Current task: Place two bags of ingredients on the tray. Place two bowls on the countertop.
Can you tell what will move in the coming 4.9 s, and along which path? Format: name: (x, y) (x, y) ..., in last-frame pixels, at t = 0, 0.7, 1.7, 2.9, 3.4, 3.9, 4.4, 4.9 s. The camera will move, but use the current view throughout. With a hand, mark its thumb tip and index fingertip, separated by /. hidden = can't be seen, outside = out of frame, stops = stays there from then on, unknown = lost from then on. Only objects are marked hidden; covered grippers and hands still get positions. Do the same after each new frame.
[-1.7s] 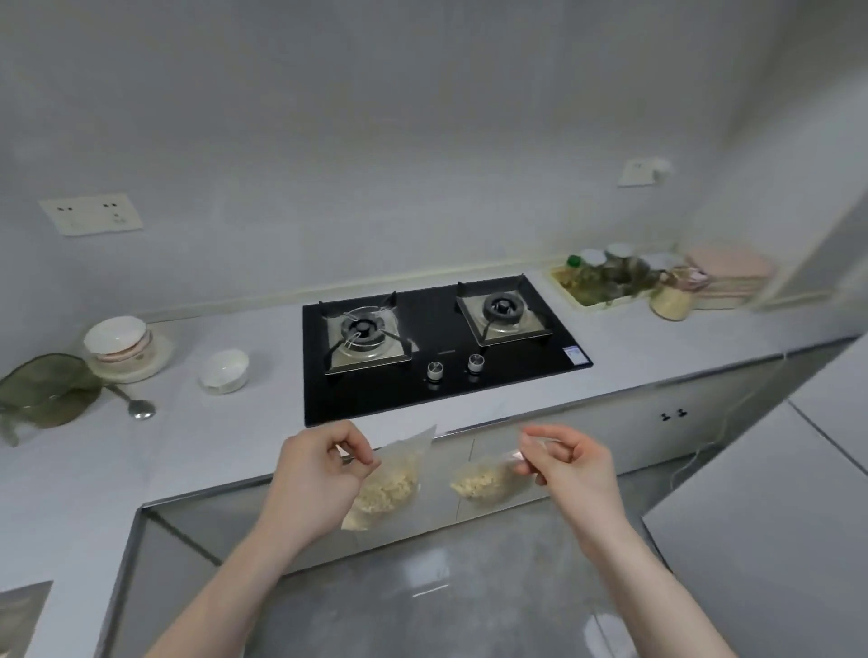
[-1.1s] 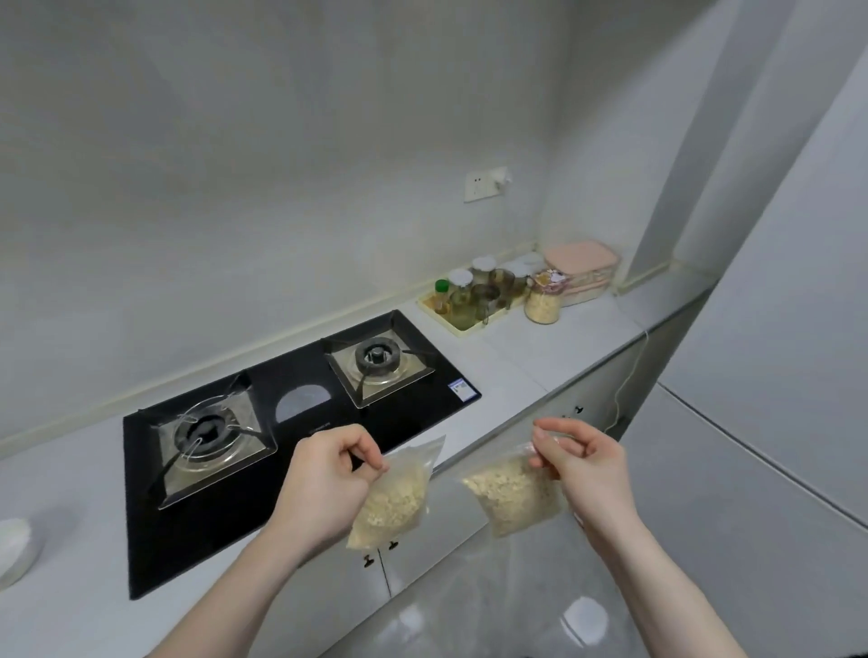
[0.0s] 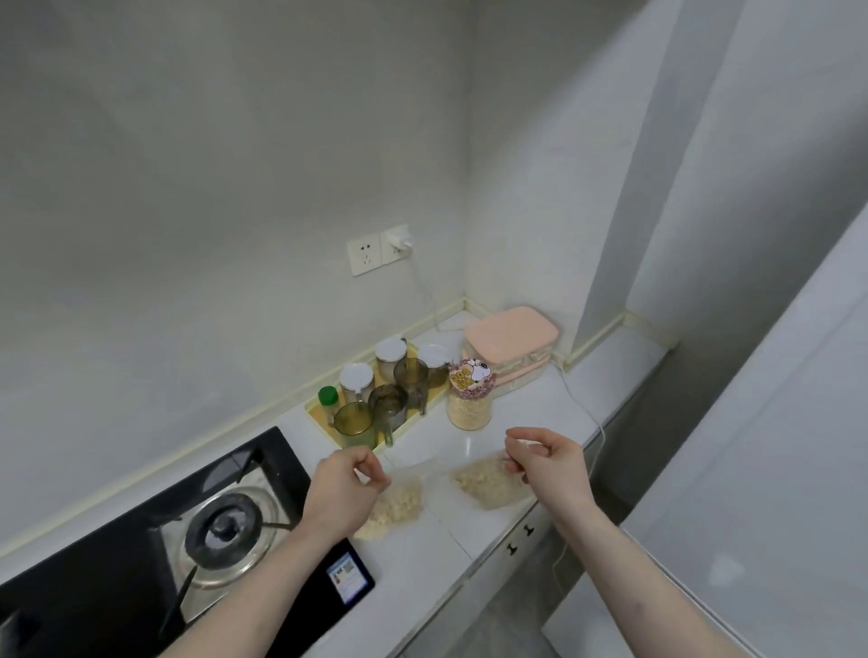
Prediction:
clear bag of oats: (396, 502) (386, 443) (390, 440) stops
fuller clear bag of oats: (490, 480) (439, 404) (445, 405) (427, 435) stops
left hand: (390, 477)/(382, 481) (374, 419)/(379, 418) (372, 413)/(379, 411) outside unknown
right hand: (511, 441)/(509, 435) (444, 392)/(450, 382) (455, 384)/(456, 370) outside unknown

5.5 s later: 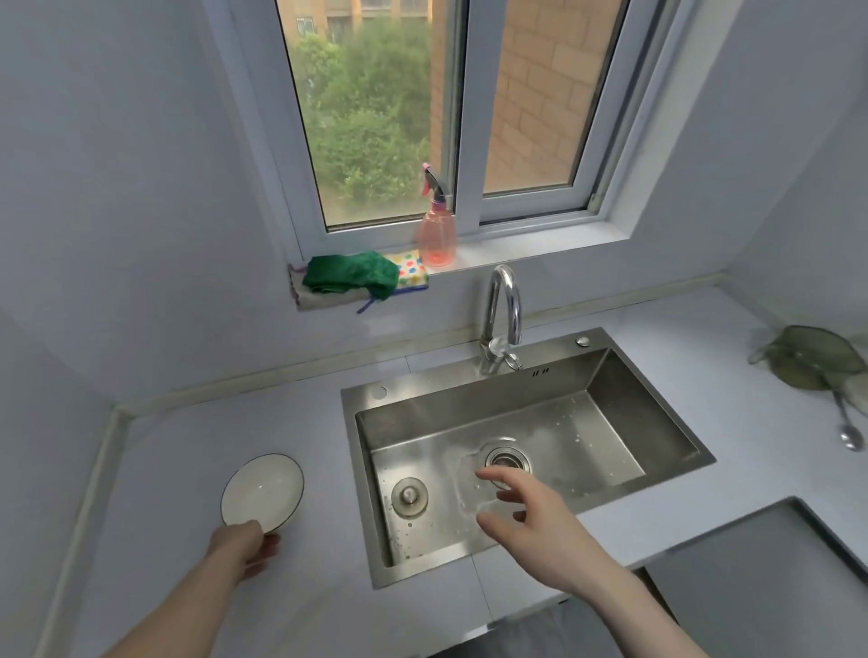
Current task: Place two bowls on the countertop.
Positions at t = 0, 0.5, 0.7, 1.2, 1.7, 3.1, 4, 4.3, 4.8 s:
large dark-rimmed white bowl: (263, 494) (446, 484) (586, 502) outside outside outside hidden hidden hidden
left hand: (250, 541)/(268, 543) (413, 497)/(426, 501) (558, 511)/(579, 517) outside outside outside outside unknown
right hand: (482, 513)/(477, 474) (606, 561)/(600, 515) (732, 614)/(727, 559) outside outside outside unknown

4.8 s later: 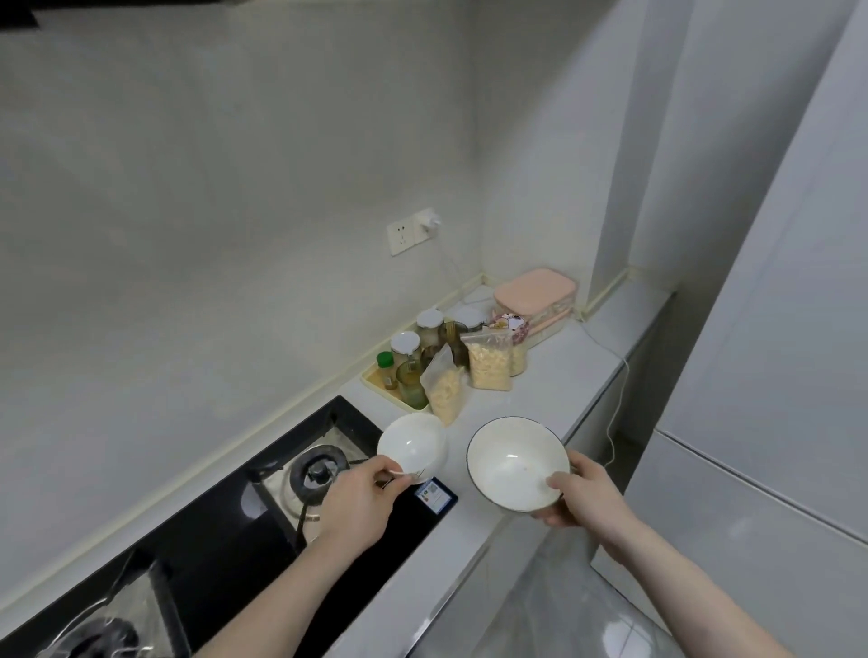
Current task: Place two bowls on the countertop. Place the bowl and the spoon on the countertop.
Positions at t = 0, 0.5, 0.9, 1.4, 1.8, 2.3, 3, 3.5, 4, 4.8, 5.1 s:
large dark-rimmed white bowl: (518, 464) (541, 411) (550, 393) (546, 384) (545, 378) (545, 376) (545, 376) hidden hidden hidden hidden
small white bowl: (412, 446) (455, 424) (482, 415) (495, 407) (495, 396) (497, 395) (497, 395) hidden hidden hidden hidden
left hand: (411, 474)/(401, 475) (463, 440)/(451, 449) (489, 429)/(479, 431) (503, 423)/(493, 422) (497, 416)/(483, 405) (507, 464)/(486, 446) (408, 615)/(379, 590) outside unknown
right hand: (558, 485)/(541, 459) (569, 428)/(561, 414) (574, 402)/(568, 394) (571, 392)/(563, 387) (562, 388)/(559, 381) (559, 402)/(558, 407) (421, 535)/(406, 526) outside unknown

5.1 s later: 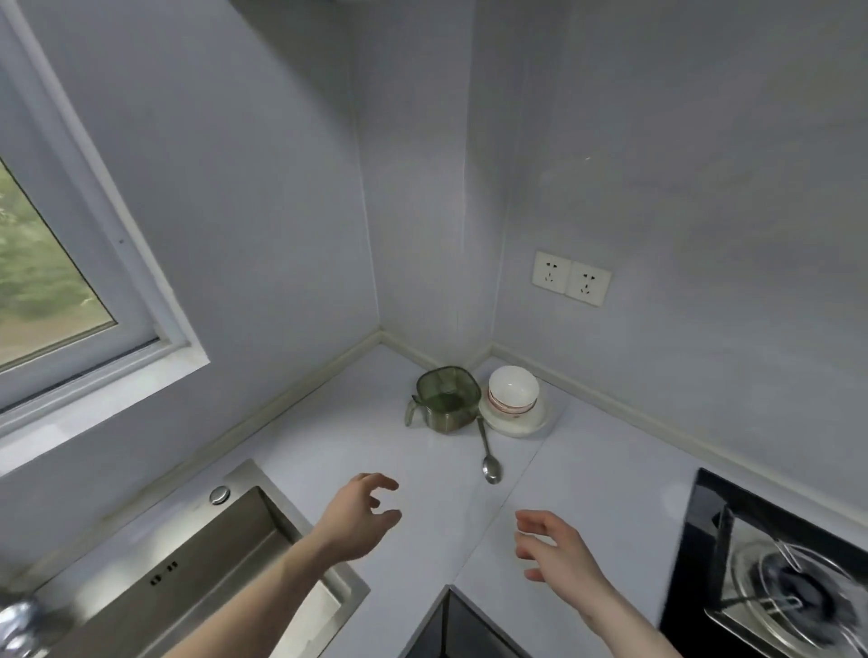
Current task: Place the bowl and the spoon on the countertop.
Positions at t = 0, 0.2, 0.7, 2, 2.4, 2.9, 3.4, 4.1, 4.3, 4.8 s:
green seasoning container with handle: (448, 397) (448, 397) (448, 397) (448, 397) (448, 397) (448, 397) (448, 397) (444, 400) (439, 404) (433, 422)
metal spoon: (488, 454) (488, 454) (488, 454) (543, 419) (542, 411) (532, 410) (532, 405) (532, 409) (533, 415) (541, 434)
plate with stacked red-and-white bowls: (514, 399) (514, 399) (514, 399) (514, 399) (514, 399) (514, 399) (514, 399) (515, 402) (515, 406) (521, 428)
left hand: (397, 508)/(397, 484) (411, 478)/(409, 459) (416, 439)/(407, 421) (423, 421)/(420, 405) (423, 426)/(421, 410) (422, 428)/(421, 412) (418, 425)/(418, 414) (427, 415)/(420, 419) (430, 427)/(423, 430) (426, 451)/(423, 449)
right hand: (523, 540)/(517, 519) (533, 505)/(531, 493) (505, 454)/(506, 444) (535, 422)/(543, 416) (540, 412)/(541, 410) (538, 414)/(531, 407) (543, 419)/(553, 415) (520, 425)/(531, 426) (522, 429)/(530, 430) (530, 450)/(540, 456)

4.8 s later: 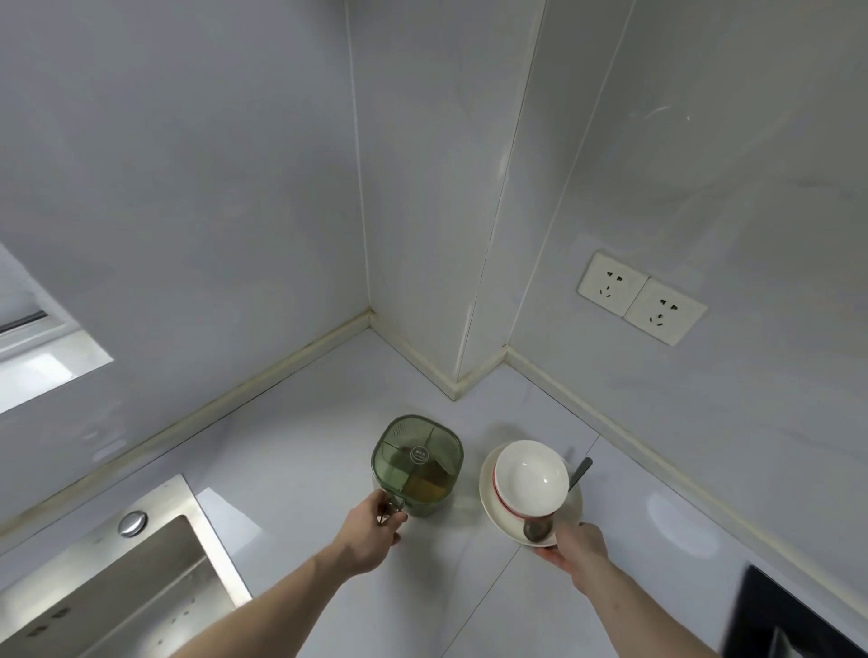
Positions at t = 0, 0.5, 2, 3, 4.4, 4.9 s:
green seasoning container with handle: (416, 463) (409, 535) outside hidden outside outside
metal spoon: (556, 503) (580, 591) hidden hidden hidden hidden
plate with stacked red-and-white bowls: (530, 487) (550, 572) hidden hidden hidden hidden
left hand: (401, 513)/(398, 506) (381, 604)/(382, 594) outside unknown
right hand: (538, 524)/(549, 529) (579, 637)/(576, 626) unknown

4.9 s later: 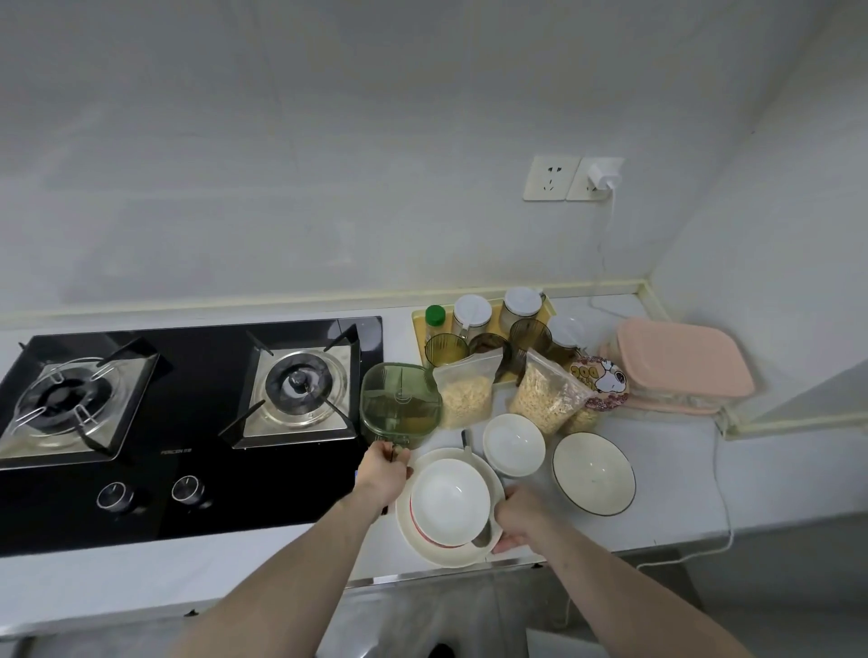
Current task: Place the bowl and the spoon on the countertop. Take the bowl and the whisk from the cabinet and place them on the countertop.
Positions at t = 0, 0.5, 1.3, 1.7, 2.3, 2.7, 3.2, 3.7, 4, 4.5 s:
left hand: (402, 451)/(399, 454) (400, 445)/(409, 451) (370, 513)/(370, 495) (356, 551)/(368, 525) (294, 604)/(312, 583) outside/(291, 631) outside unknown
right hand: (488, 523)/(484, 511) (487, 521)/(487, 514) (487, 526)/(489, 523) (488, 539)/(496, 532) outside/(420, 642) outside outside unknown

